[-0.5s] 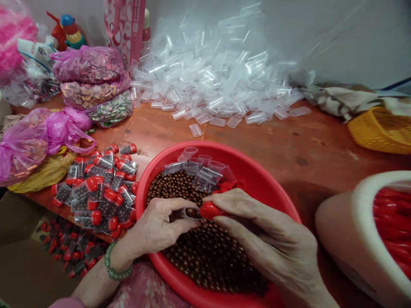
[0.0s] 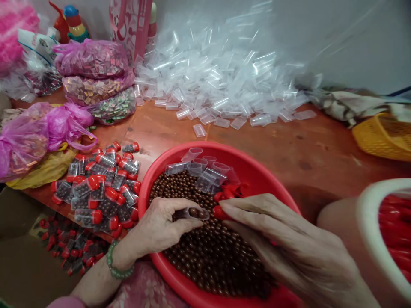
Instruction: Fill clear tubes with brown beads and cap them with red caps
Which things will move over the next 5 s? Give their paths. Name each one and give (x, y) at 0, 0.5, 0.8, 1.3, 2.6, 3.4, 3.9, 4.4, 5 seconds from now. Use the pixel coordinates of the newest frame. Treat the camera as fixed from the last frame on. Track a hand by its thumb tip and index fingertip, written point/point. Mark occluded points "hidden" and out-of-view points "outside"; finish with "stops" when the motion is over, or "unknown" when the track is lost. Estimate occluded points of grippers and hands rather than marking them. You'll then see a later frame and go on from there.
clear tube filled with brown beads: (192, 214) (194, 224) (194, 223) (194, 227) (194, 219) (196, 221) (191, 217) (191, 217) (190, 211)
red cap: (220, 212) (231, 204) (240, 216) (231, 227) (223, 215) (214, 214) (196, 206) (193, 196) (193, 191)
small bunch of red caps: (274, 242) (253, 241) (263, 254) hidden hidden hidden hidden hidden (259, 223)
left hand: (203, 223)/(208, 218) (207, 232)/(213, 225) (210, 235)/(217, 226) (209, 237)/(214, 227) (203, 228)/(209, 221) (205, 232)/(213, 226) (204, 229)/(210, 226) (201, 219)/(205, 222) (199, 212)/(206, 215)
right hand: (231, 222)/(215, 212) (236, 213)/(238, 199) (242, 223)/(249, 210) (233, 234)/(238, 225) (247, 233)/(215, 222) (223, 221)/(214, 212) (199, 212)/(195, 205) (191, 196)/(192, 195) (176, 223)/(190, 187)

